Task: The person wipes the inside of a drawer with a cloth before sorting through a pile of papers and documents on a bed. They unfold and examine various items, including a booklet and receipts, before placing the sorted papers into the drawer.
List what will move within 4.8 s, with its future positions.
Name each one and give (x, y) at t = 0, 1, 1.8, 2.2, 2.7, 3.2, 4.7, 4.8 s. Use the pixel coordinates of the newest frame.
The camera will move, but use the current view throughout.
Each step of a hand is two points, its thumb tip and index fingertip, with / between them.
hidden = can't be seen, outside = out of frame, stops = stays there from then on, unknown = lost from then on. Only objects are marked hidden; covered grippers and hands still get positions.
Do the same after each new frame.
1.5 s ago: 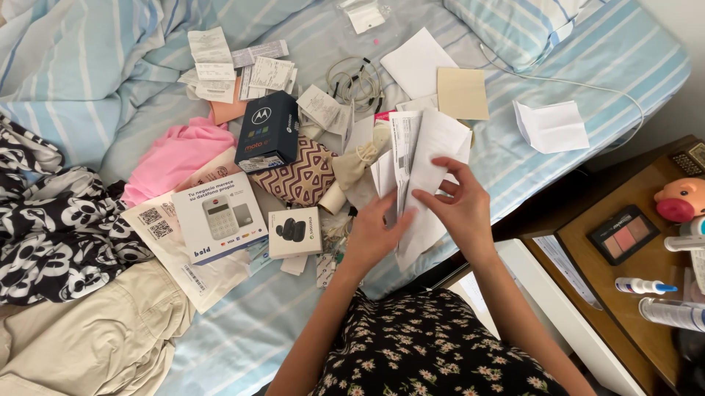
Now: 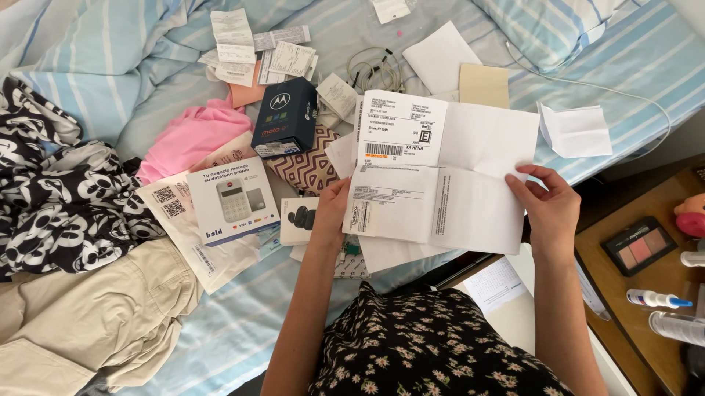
white shipping label sheet: (441, 174) (442, 179) (420, 175) (440, 175) (430, 184) (437, 191) (475, 188) (517, 165)
stack of creased white papers: (380, 244) (386, 250) (398, 254) (395, 254) (375, 246) (372, 227) (366, 132) (364, 140)
left hand: (353, 179)/(366, 177) (356, 187)/(370, 185) (361, 187)/(374, 184) (361, 186)/(373, 183) (364, 185)/(376, 183) (365, 185)/(377, 182) (360, 146)/(376, 140) (353, 142)/(363, 130)
right hand: (509, 180)/(517, 170) (506, 181)/(511, 173) (479, 185)/(477, 168) (461, 191)/(474, 159) (435, 207)/(441, 173) (447, 202)/(446, 190) (507, 176)/(517, 177) (565, 165)/(572, 166)

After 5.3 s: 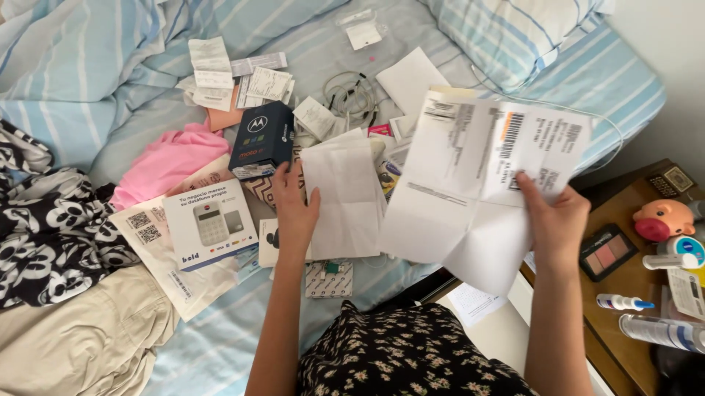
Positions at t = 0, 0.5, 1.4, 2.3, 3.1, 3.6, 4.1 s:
white shipping label sheet: (485, 185) (430, 210) (428, 76) (304, 64) (348, 110) (373, 137) (335, 139)
FedEx invoice sheet: hidden hidden (399, 209) (437, 207) (426, 190) (344, 167) (364, 184)
left hand: (317, 190)/(302, 162) (383, 188)/(357, 129) (364, 129)/(380, 141) (279, 115)/(300, 128) (391, 168)/(387, 158) (303, 139)/(298, 133) (313, 154)/(307, 142)
right hand: (520, 179)/(522, 176) (473, 181)/(468, 180) (437, 177)/(453, 145) (483, 169)/(483, 165) (480, 151)/(477, 145) (566, 152)/(554, 167) (394, 187)/(390, 174)

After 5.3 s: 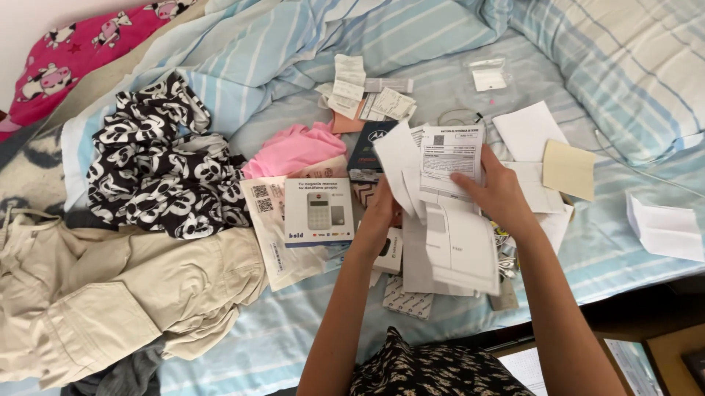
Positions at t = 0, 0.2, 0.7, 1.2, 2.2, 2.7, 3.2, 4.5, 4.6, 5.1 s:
white shipping label sheet: (399, 165) (362, 165) (307, 149) (306, 97) stops
FedEx invoice sheet: (452, 198) (416, 168) (321, 153) (316, 88) stops
stack of creased white papers: (427, 264) (427, 264) (427, 264) (427, 264) (450, 243) (503, 260) (644, 324) outside stops
cream folded receipt booklet: (568, 169) (568, 169) (568, 169) (568, 169) (568, 169) (568, 169) (568, 169) (590, 242) (587, 242) (576, 244)
left hand: (390, 184)/(401, 175) (400, 196)/(392, 179) (312, 159)/(306, 154) (316, 120)/(305, 113) (412, 247)/(396, 220) (449, 250)/(442, 222) (536, 284)/(541, 260) (552, 246)/(562, 210) (546, 245)/(555, 200) (536, 232)/(548, 209)
right hand: (454, 176)/(470, 147) (417, 174)/(442, 141) (373, 179)/(378, 151) (464, 224)/(470, 207) (465, 253)/(488, 227) (522, 258)/(528, 246) (637, 324)/(628, 329) (635, 280)/(655, 263) (640, 279)/(659, 261) (631, 282)/(638, 261)

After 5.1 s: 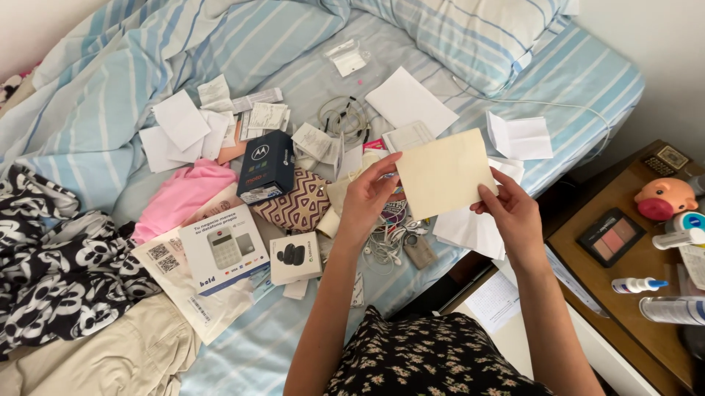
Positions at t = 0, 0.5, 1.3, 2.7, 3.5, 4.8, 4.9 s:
cream folded receipt booklet: (445, 174) (441, 176) (419, 195) (432, 186) (424, 191) (513, 211) (543, 213)
left hand: (397, 179)/(399, 155) (396, 173)/(394, 145) (388, 185)/(392, 184) (380, 188)/(395, 184) (378, 186)/(393, 186) (430, 223)/(433, 201) (431, 231)/(433, 205)
right hand: (482, 189)/(485, 169) (473, 190)/(475, 172) (457, 190)/(451, 185) (484, 180)/(486, 173) (471, 185)/(469, 179) (530, 206)/(540, 211) (558, 208)/(569, 221)

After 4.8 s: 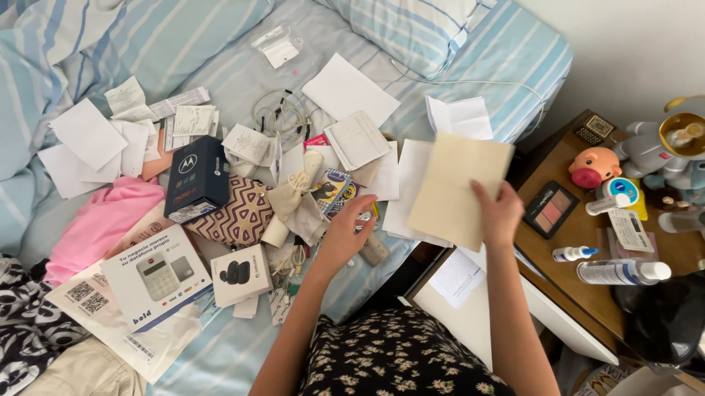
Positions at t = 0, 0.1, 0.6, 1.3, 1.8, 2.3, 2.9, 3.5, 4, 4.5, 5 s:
stack of creased white papers: (412, 192) (412, 192) (428, 172) (411, 139) stops
cream folded receipt booklet: (459, 190) (489, 186) (523, 205) (428, 177) (417, 181) (416, 196) (410, 187) (402, 181) stops
white folded document: (350, 91) (350, 91) (350, 91) (350, 91) (350, 91) (350, 91) (350, 91) (350, 91) (335, 80) (353, 161) (361, 166)
left hand: (377, 221)/(378, 197) (381, 228)/(379, 201) (423, 222)/(422, 193) (395, 195)/(390, 183) (405, 203)/(400, 186) (405, 216)/(406, 192) (388, 191)/(383, 172) (363, 188)/(350, 166) (365, 184)/(353, 166) (332, 167)/(348, 161) (362, 192)/(368, 167)
right hand: (474, 185)/(484, 187) (499, 183)/(511, 194) (525, 212)/(537, 220) (394, 199)/(405, 178) (436, 197)/(441, 193) (445, 219)/(455, 196) (412, 209)/(417, 182) (412, 146)/(411, 135) (364, 98)/(367, 93) (381, 212)/(377, 213) (369, 220)/(385, 166)

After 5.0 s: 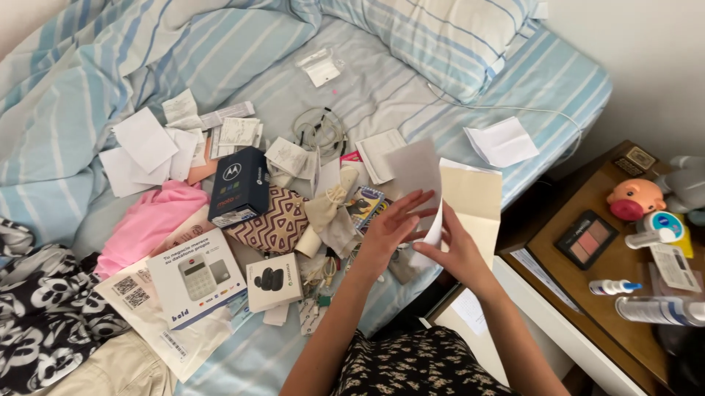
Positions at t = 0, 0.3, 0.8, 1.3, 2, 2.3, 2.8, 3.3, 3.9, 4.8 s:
white folded document: (421, 192) (413, 204) (411, 207) (407, 193) (416, 217) (411, 219) (415, 227) (415, 225) (415, 222) (439, 217)
small creased white paper: (501, 142) (501, 142) (501, 142) (501, 142) (501, 142) (501, 142) (501, 142) (501, 142) (501, 142) (449, 205)
left hand: (412, 217)/(418, 193) (421, 222)/(414, 195) (412, 219)/(411, 197) (422, 229)/(410, 199) (403, 220)/(394, 198) (349, 218)/(347, 211) (370, 226)/(361, 201) (366, 223)/(360, 195) (396, 235)/(387, 212) (411, 211)/(407, 192)
right hand: (415, 245)/(435, 193) (406, 258)/(420, 201) (415, 252)/(420, 204) (419, 244)/(424, 207) (444, 222)/(440, 205) (475, 218)/(474, 210) (452, 224)/(445, 212) (442, 239)/(450, 217) (458, 222)/(462, 201) (457, 212)/(466, 184)

